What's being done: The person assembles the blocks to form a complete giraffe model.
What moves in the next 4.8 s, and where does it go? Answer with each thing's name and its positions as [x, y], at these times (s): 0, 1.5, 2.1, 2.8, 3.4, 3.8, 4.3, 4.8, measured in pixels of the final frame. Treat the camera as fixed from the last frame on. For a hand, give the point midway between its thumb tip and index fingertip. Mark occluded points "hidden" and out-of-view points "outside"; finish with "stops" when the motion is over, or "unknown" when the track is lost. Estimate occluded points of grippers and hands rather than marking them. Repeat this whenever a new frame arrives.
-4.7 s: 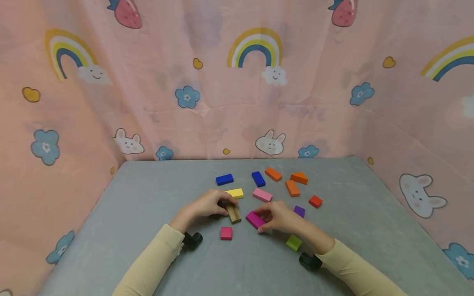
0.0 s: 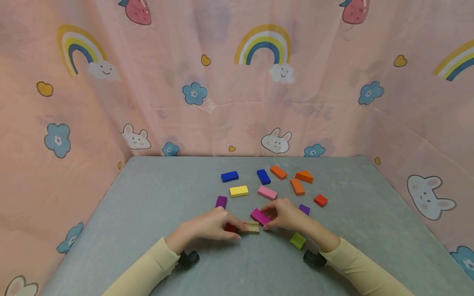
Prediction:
magenta rectangular block: [261, 217] [247, 215] [247, 217] [252, 216] stops
left hand: [251, 234] [250, 235] [251, 234] [252, 226] stops
right hand: [268, 219] [255, 215] [256, 216] [261, 210] [283, 206] [297, 204] [309, 208] [307, 209]

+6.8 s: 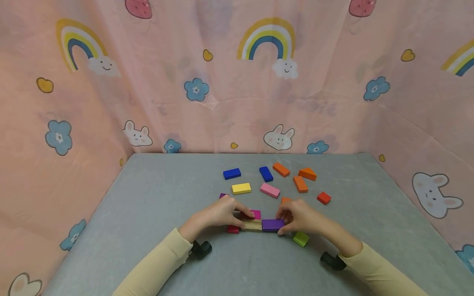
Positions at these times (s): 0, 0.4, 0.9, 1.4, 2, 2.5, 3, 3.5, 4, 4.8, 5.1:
orange rectangular block: [287, 201] [287, 201] [287, 201] [287, 209] [286, 210] [286, 211] [286, 210] [277, 213] [273, 215] stops
right hand: [284, 226] [283, 227] [284, 227] [296, 203] [294, 203] [295, 205] [297, 207] [290, 212] [285, 214] stops

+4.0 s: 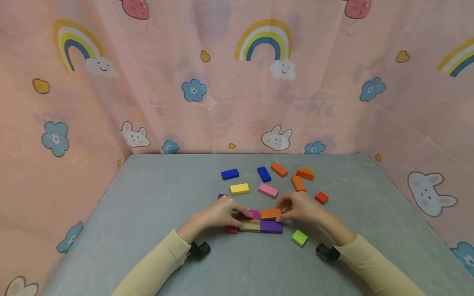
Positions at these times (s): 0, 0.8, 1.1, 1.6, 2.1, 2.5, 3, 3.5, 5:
right hand: [283, 214] [282, 214] [283, 215] [282, 216] [280, 216] [280, 216] [283, 210] [307, 184] [302, 184]

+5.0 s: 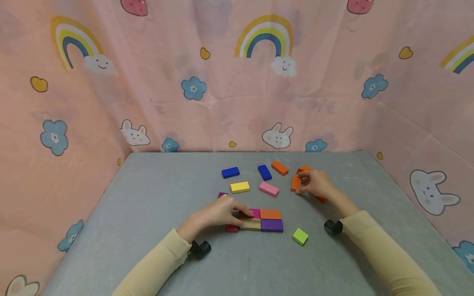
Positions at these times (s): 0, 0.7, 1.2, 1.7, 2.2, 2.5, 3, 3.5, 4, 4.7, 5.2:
orange rectangular block: [295, 184] [286, 209] [281, 236] [282, 242] [285, 244] [284, 244] [282, 243] stops
right hand: [302, 182] [292, 209] [286, 235] [287, 242] [293, 241] [294, 242] [293, 242] [292, 242] [292, 242] [292, 243] [286, 222]

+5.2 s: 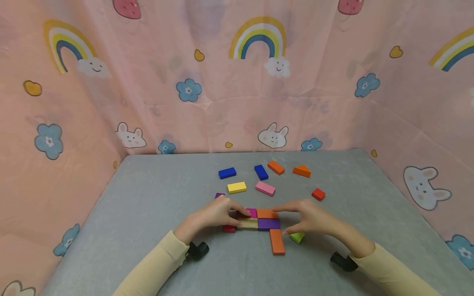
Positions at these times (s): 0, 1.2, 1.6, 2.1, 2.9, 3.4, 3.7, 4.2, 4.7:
plum purple rectangular block: [219, 196] [219, 196] [219, 196] [219, 202] [219, 210] [235, 233] [241, 241] stops
left hand: [254, 220] [250, 205] [234, 193] [227, 201] [226, 208] [243, 233] [249, 240] [248, 242] [248, 244]

